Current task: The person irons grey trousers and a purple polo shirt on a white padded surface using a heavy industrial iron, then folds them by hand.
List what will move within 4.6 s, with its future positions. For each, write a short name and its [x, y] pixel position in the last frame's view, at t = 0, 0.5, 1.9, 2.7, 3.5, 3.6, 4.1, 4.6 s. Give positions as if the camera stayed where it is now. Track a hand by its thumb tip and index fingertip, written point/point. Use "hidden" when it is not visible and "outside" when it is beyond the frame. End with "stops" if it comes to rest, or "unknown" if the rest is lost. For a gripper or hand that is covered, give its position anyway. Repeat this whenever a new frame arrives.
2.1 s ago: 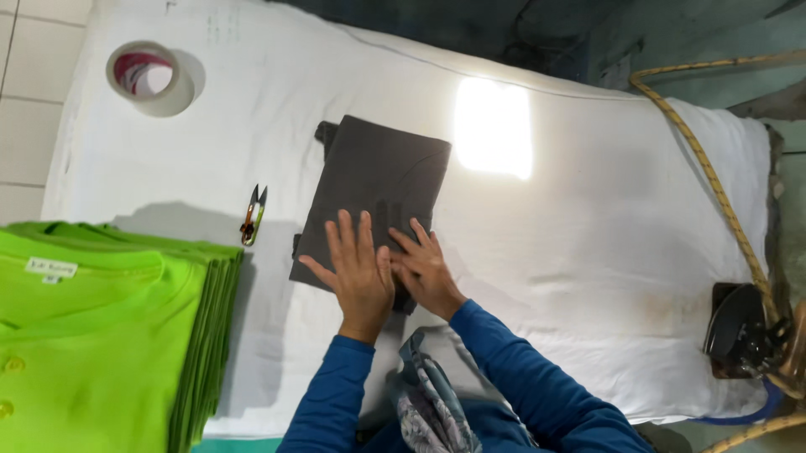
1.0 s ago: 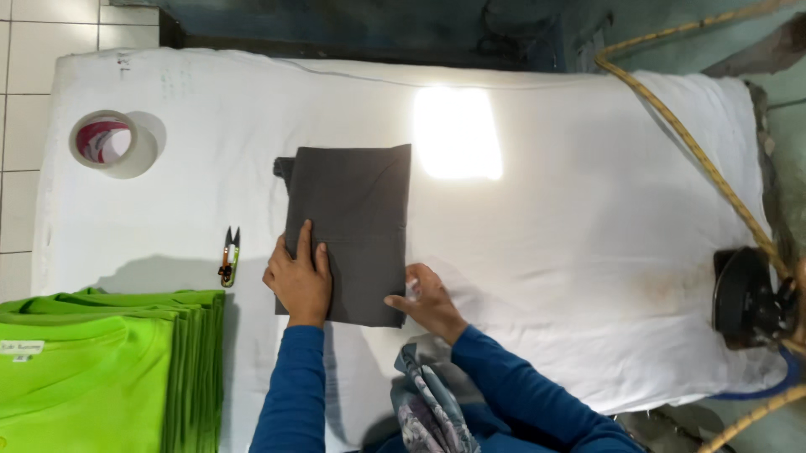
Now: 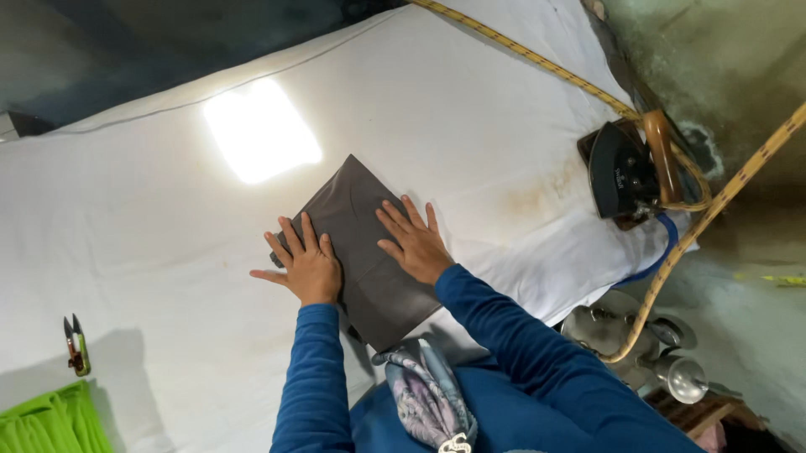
folded grey trousers: [365, 252] [375, 259] [374, 257] [367, 253] [356, 265] [361, 283] outside outside
black iron with wooden handle: [630, 170] [628, 172] [376, 169] [588, 190] [612, 179] stops
left hand: [327, 242]/[306, 222] [382, 217]/[354, 185] [286, 251]/[285, 245] [331, 299]/[307, 298] [333, 285]/[310, 288] [339, 309]/[320, 305] outside outside
right hand: [379, 248]/[379, 218] [641, 185]/[687, 154] [382, 171]/[371, 159] [606, 201]/[637, 150] [417, 243]/[422, 233] [400, 265]/[415, 236] outside outside

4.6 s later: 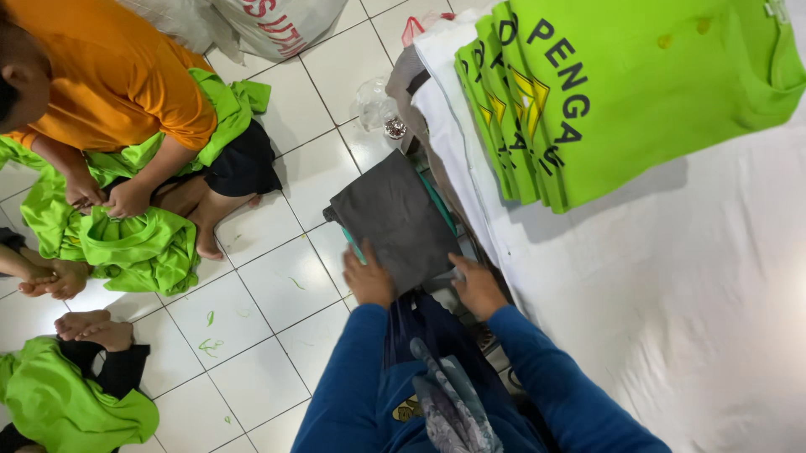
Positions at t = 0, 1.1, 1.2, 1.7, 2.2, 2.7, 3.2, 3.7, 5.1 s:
purple polo shirt: hidden outside outside outside outside outside outside outside [652, 324]
left hand: [393, 281]/[372, 259] [412, 263]/[428, 247] unknown
right hand: [459, 285]/[452, 259] [578, 330]/[606, 319] [581, 332]/[610, 319] outside outside outside outside outside [789, 445]/outside

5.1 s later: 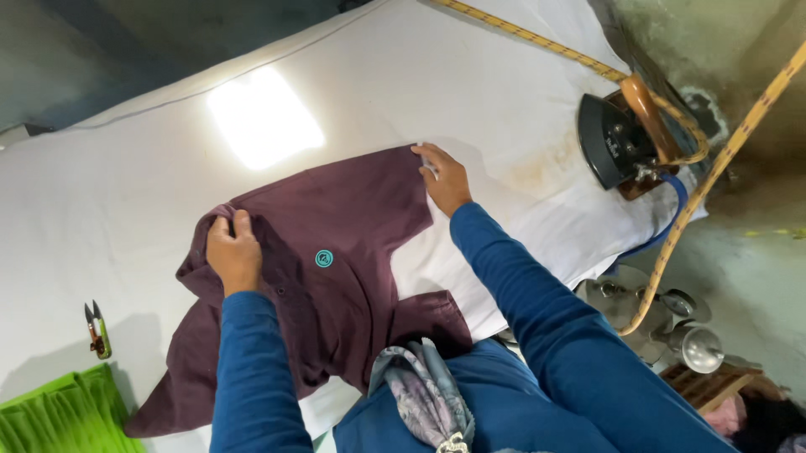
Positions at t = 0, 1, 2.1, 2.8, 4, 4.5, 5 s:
black iron with wooden handle: [620, 136] [620, 136] [394, 222] [481, 152] [523, 133] stops
purple polo shirt: [321, 289] [301, 283] [307, 302] [307, 302] [356, 264] [289, 260] [264, 230]
left hand: [244, 220]/[232, 224] [424, 229]/[408, 199] [373, 319]/[353, 290] [212, 401]/[170, 447] [303, 210]/[310, 185] unknown
right hand: [425, 173]/[414, 152] [594, 134]/[638, 102] [408, 227]/[404, 214] [496, 156]/[492, 146] [449, 304]/[453, 295] [434, 223]/[427, 215] unknown

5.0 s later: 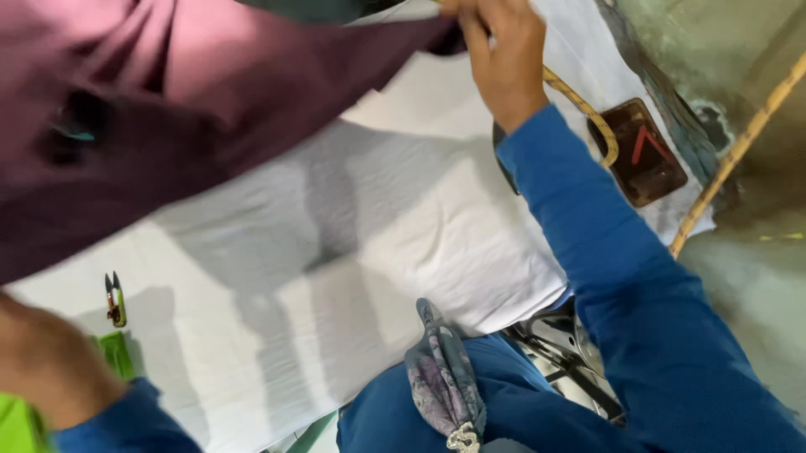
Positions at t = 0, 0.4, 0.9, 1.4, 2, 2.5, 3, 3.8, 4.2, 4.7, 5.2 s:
black iron with wooden handle: [506, 157] [506, 157] [506, 157] [506, 157] [506, 157] [506, 157] [538, 149] [397, 257] [387, 157] [517, 205] [573, 169]
purple polo shirt: [275, 222] [262, 205] [260, 210] stops

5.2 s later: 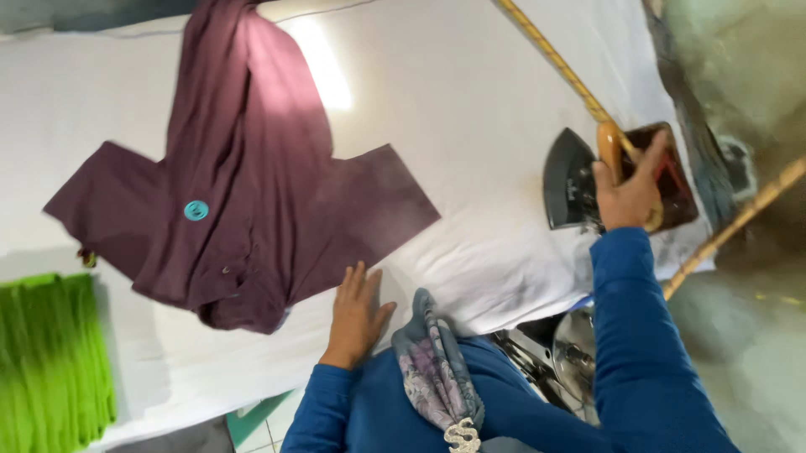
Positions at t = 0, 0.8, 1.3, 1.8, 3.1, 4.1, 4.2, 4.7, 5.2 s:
purple polo shirt: [246, 176] [232, 191] [206, 183] [246, 214] [308, 302] [308, 287] [308, 290] [302, 293] [300, 291]
left hand: [391, 313]/[378, 279] [320, 287]/[330, 287] [331, 294]/[333, 304] [191, 378]/[203, 366] [285, 267]/[290, 248] [293, 257]/[291, 248] [294, 256]/[292, 247] [300, 257]/[298, 254] [289, 253]/[292, 251]
right hand: [593, 172]/[655, 143] [339, 288]/[329, 278] [139, 296]/[126, 309] [367, 151]/[353, 143] [322, 251]/[316, 245] [367, 291]/[374, 287] [308, 269]/[317, 259] [318, 254]/[320, 249] [316, 251]/[316, 245]

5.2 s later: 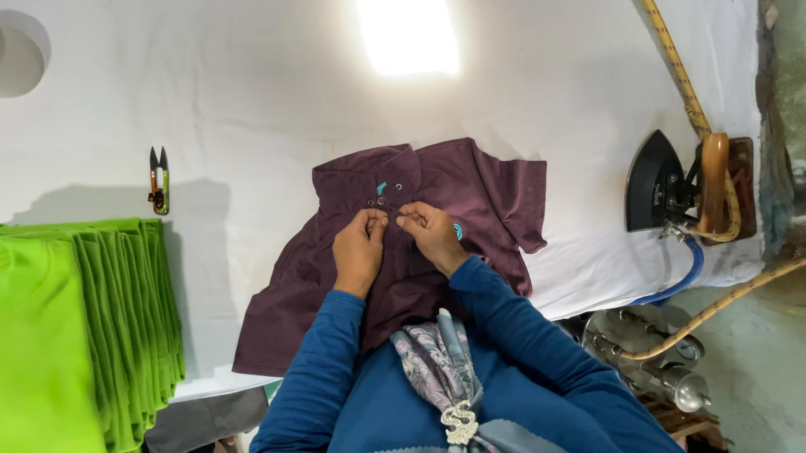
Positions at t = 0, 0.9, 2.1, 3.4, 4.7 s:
left hand: [385, 229]/[386, 228] [383, 225]/[385, 219] [365, 215]/[361, 194] [374, 213]/[367, 212] [391, 228]/[382, 222]
right hand: [402, 229]/[401, 222] [395, 230]/[395, 225] [387, 205]/[373, 194] [380, 218]/[383, 215] [390, 220]/[390, 213]

